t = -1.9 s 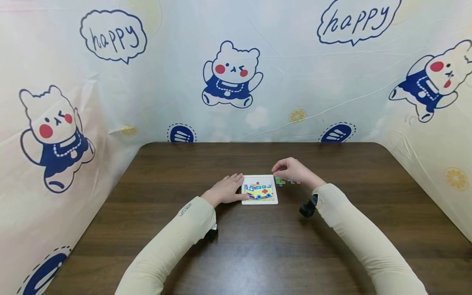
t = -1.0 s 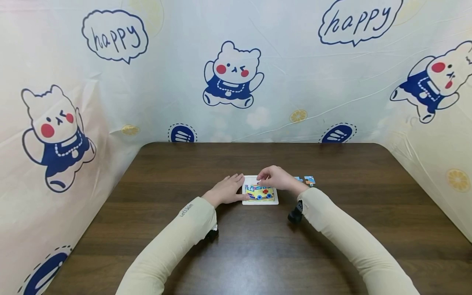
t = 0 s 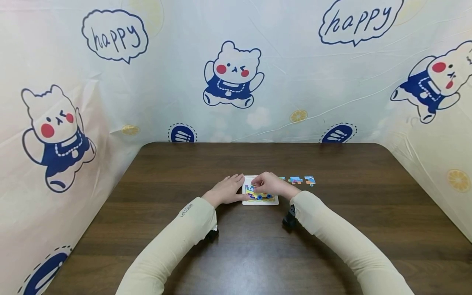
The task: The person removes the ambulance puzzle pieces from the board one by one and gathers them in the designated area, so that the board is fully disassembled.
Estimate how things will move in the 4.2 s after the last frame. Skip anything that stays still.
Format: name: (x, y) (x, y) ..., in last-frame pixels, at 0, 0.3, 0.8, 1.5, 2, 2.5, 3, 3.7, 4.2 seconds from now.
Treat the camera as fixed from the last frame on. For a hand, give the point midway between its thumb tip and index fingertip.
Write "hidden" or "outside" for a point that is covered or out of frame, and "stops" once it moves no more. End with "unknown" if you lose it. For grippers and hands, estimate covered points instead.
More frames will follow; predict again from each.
blue and white ambulance windshield puzzle piece: (249, 188) (249, 188) (250, 187) (251, 186) (256, 184) (263, 183) (269, 183) (279, 185) (283, 188)
right hand: (245, 188) (245, 188) (246, 185) (247, 185) (253, 182) (259, 180) (265, 180) (274, 181) (279, 184)

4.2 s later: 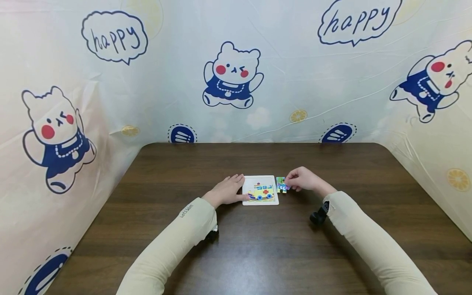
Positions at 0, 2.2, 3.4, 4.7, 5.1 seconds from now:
right hand: (279, 184) (279, 184) (261, 181) (252, 186) (252, 187)

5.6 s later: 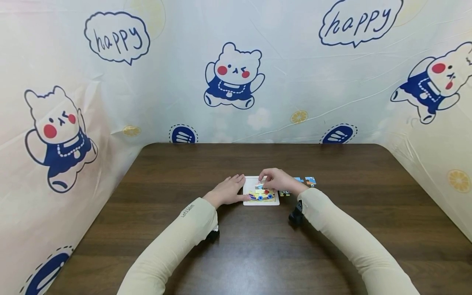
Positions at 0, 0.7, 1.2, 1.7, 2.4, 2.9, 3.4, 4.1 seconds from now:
yellow ambulance puzzle piece with window and siren: (260, 188) (261, 187) (265, 185) (270, 184) (279, 184) (286, 185) (294, 187) (299, 191)
right hand: (254, 184) (255, 183) (259, 180) (265, 178) (274, 177) (281, 178) (290, 180) (294, 187)

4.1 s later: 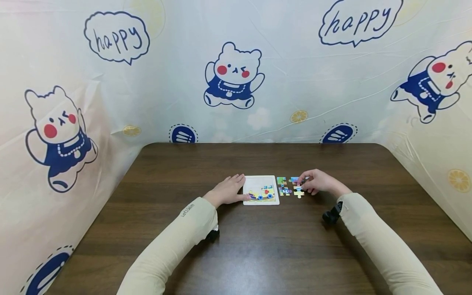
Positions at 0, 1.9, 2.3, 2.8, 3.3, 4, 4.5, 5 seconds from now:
right hand: (294, 186) (295, 182) (289, 178) (277, 179) (269, 184) (262, 189) (259, 190) (262, 186)

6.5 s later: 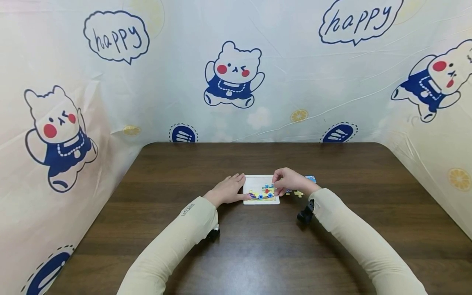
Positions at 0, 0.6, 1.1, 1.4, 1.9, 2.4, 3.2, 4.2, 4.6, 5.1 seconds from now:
ambulance puzzle piece with red cross: (269, 188) (269, 189) (269, 188) (269, 188) (268, 189) (268, 189) (271, 187) (284, 181) (290, 180) (298, 181)
right hand: (266, 186) (267, 187) (266, 187) (266, 187) (266, 186) (266, 186) (270, 184) (283, 178) (289, 178) (296, 177)

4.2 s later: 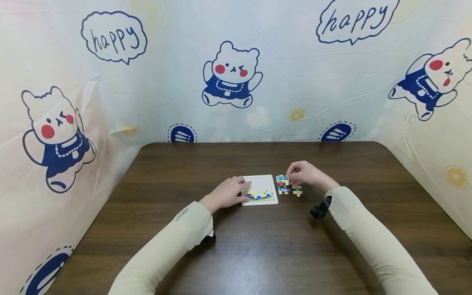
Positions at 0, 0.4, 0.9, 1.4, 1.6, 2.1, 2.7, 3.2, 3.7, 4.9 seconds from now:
ambulance puzzle piece with red cross: (282, 180) (288, 179) (296, 180) (303, 181) (305, 182) (311, 184) (313, 188) stops
right hand: (281, 177) (287, 177) (294, 176) (301, 178) (304, 178) (310, 181) (311, 185) (310, 186) (310, 186) (295, 176)

